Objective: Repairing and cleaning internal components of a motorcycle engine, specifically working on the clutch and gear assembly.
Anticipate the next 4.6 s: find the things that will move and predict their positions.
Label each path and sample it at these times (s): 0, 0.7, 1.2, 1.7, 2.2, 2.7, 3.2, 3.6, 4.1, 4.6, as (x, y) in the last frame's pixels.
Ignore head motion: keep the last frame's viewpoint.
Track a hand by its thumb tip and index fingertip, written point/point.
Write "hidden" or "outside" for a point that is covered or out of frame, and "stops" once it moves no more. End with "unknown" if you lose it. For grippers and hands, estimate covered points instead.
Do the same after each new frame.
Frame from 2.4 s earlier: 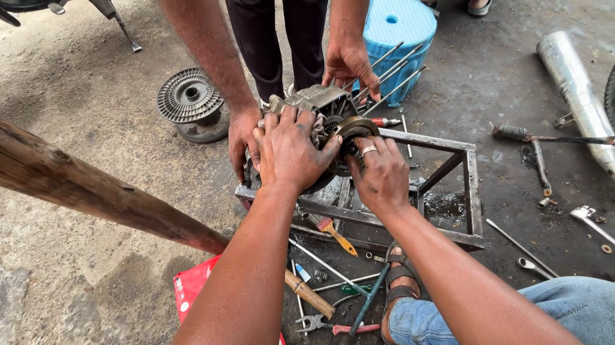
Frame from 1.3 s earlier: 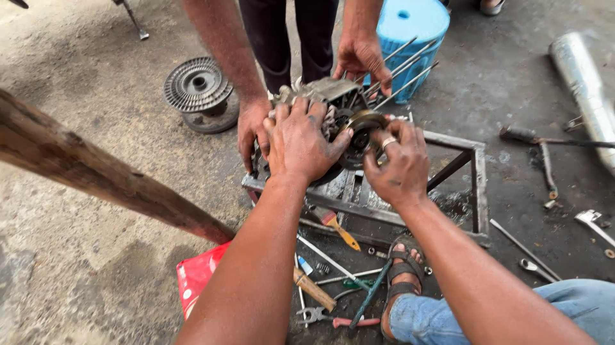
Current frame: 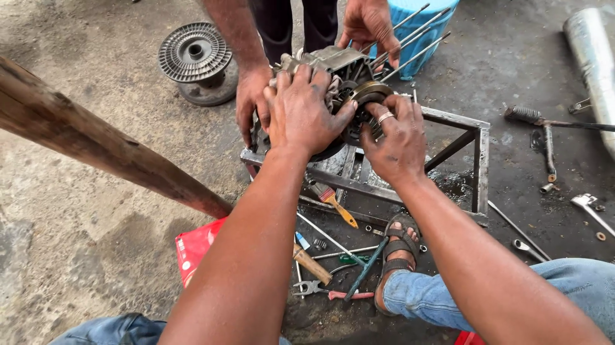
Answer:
wooden-handled hammer: (306, 262) (306, 262) (306, 262) (306, 262) (306, 262) (306, 262) (297, 239) (317, 257) (313, 265) (312, 269)
steel punch: hidden hidden hidden hidden hidden hidden (283, 217) (283, 217) (283, 217) (271, 211)
dark brown greasy rag: hidden hidden (271, 219) (271, 219) (271, 219) (271, 219) (266, 212) (296, 239) (229, 271) (227, 272)
crumpled mauve-grey cloth: hidden hidden hidden (318, 281) (321, 323) (321, 323) (321, 323) (321, 323) (321, 323) hidden
left hand: (352, 107)/(324, 83) (349, 104)/(320, 77) (319, 106)/(306, 96) (311, 260)/(304, 253) (307, 238)/(302, 233) (317, 237)/(306, 230) (280, 222)/(244, 221) (281, 241)/(274, 245) (266, 222)/(257, 221) (277, 219)/(266, 222)
right hand: (365, 131)/(369, 110) (357, 122)/(368, 106) (382, 194)/(382, 192) (326, 281)/(327, 283) (335, 267)/(339, 263) (349, 259)/(353, 249) (288, 280)/(298, 272) (334, 297)/(348, 291) unknown

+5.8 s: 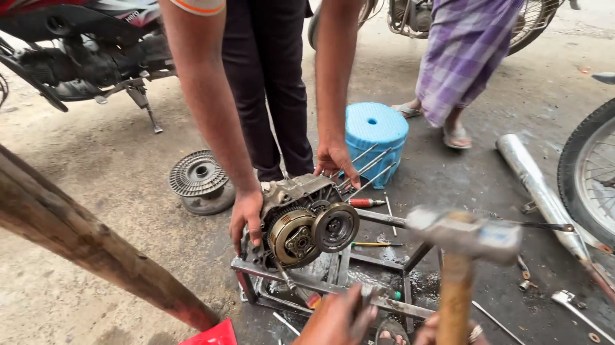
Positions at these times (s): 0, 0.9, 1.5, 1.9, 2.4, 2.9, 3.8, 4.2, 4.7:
wooden-handled hammer: (456, 287) (465, 278) (456, 239) (465, 206) (448, 251) (444, 259) (444, 260) (434, 266) (478, 271)
steel punch: (362, 309) (349, 198) (355, 199) (357, 201) (345, 199) (375, 199) (380, 205) (374, 207) (373, 192)
left hand: (372, 310)/(367, 302) (356, 201)/(360, 189) (357, 208)/(357, 189) (356, 207)/(356, 188) (350, 206)/(359, 199) (375, 208)/(379, 210) (381, 213)/(378, 211) (370, 217)/(372, 215) (379, 201)/(381, 198)
right hand: (442, 327)/(434, 322) (442, 321)/(450, 316) (448, 258)/(440, 255) (453, 233)/(455, 241) (446, 257)/(433, 269) (441, 259)/(433, 278) (438, 251)/(433, 273) (431, 255)/(432, 282) (455, 286)/(458, 272)

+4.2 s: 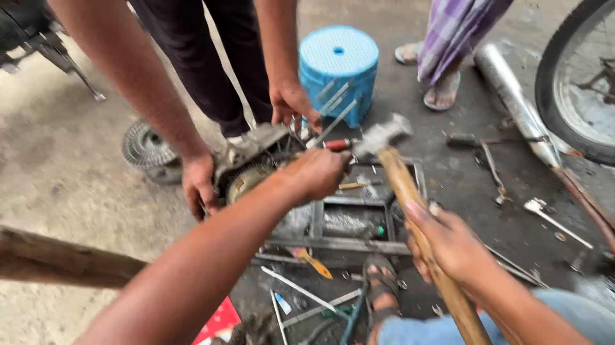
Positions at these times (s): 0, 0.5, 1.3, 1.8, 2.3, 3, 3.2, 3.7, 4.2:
wooden-handled hammer: (413, 211) (459, 209) (411, 178) (418, 176) (422, 217) (432, 219) (427, 217) (428, 219) (475, 186)
steel punch: (341, 159) (335, 143) (321, 153) (316, 149) (334, 146) (352, 154) (359, 155) (358, 159) (361, 161)
left hand: (340, 170)/(343, 167) (345, 151)/(348, 148) (331, 157)/(328, 161) (322, 158)/(323, 157) (341, 156)/(339, 152) (353, 163)/(353, 158) (372, 168)/(364, 166) (371, 173)/(357, 169) (367, 170)/(358, 165)
right hand: (408, 202)/(412, 228) (435, 230)/(438, 215) (390, 167)/(408, 194) (407, 169)/(428, 196) (424, 194)/(411, 224) (431, 196)/(416, 228) (428, 196)/(414, 226) (431, 196)/(417, 229) (487, 165)/(445, 193)

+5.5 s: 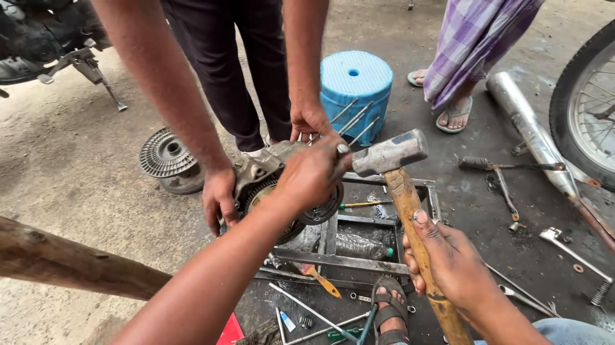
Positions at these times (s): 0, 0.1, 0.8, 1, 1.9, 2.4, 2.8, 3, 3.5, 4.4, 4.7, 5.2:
wooden-handled hammer: (418, 230) (420, 231) (425, 232) (427, 223) (436, 205) (442, 232) (452, 217) (452, 217) (456, 215) (569, 189) (501, 195) (456, 218)
steel punch: (338, 158) (335, 161) (341, 160) (333, 164) (326, 158) (355, 159) (366, 185) (363, 176) (361, 173) (361, 172) (369, 172) (363, 178)
left hand: (352, 157)/(344, 154) (353, 162)/(345, 160) (352, 165)/(335, 157) (342, 168)/(331, 160) (336, 169)/(330, 171) (358, 171)/(362, 166) (391, 185)/(386, 179) (381, 172)/(376, 165) (382, 171)/(375, 167) (376, 170)/(367, 168) (373, 176)/(373, 177) (378, 172)/(371, 170)
right hand: (416, 211)/(406, 248) (420, 212)/(409, 248) (426, 210)/(413, 246) (428, 207)/(414, 236) (438, 182)/(423, 214) (447, 201)/(425, 233) (460, 200)/(434, 230) (463, 200)/(435, 231) (466, 202)/(441, 231) (578, 165)/(531, 183) (523, 181)/(484, 204) (468, 197)/(441, 227)

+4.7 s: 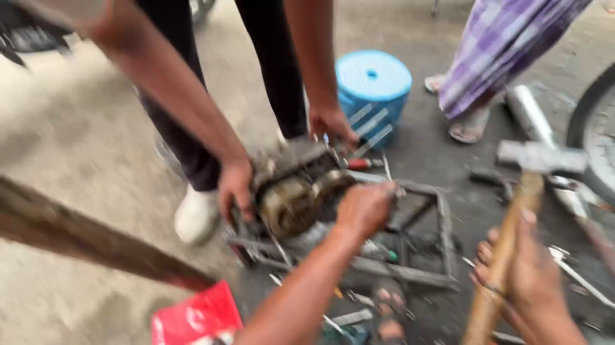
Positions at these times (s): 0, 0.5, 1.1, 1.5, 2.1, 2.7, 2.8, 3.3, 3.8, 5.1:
wooden-handled hammer: (511, 235) (466, 253) (490, 303) (503, 234) (472, 253) (610, 274) (577, 265) (487, 263) stops
steel punch: (381, 197) (375, 203) (380, 204) (380, 210) (377, 199) (370, 198) (373, 199) (383, 206) (375, 197) (372, 209)
left hand: (384, 202)/(384, 203) (390, 199)/(383, 196) (388, 198)/(385, 195) (392, 211)/(386, 208) (388, 192)/(385, 185) (381, 189)/(381, 177) (381, 190)/(380, 178) (399, 203)/(395, 190) (391, 189)/(392, 170) (383, 200)/(383, 185)
right hand: (534, 224)/(493, 241) (479, 234)/(450, 261) (450, 243)/(440, 278) (479, 237)/(476, 234) (467, 247)/(451, 255) (456, 252)/(442, 276) (443, 243)/(436, 273) (464, 257)/(466, 266) (470, 256)/(461, 264) (495, 246)/(469, 271)

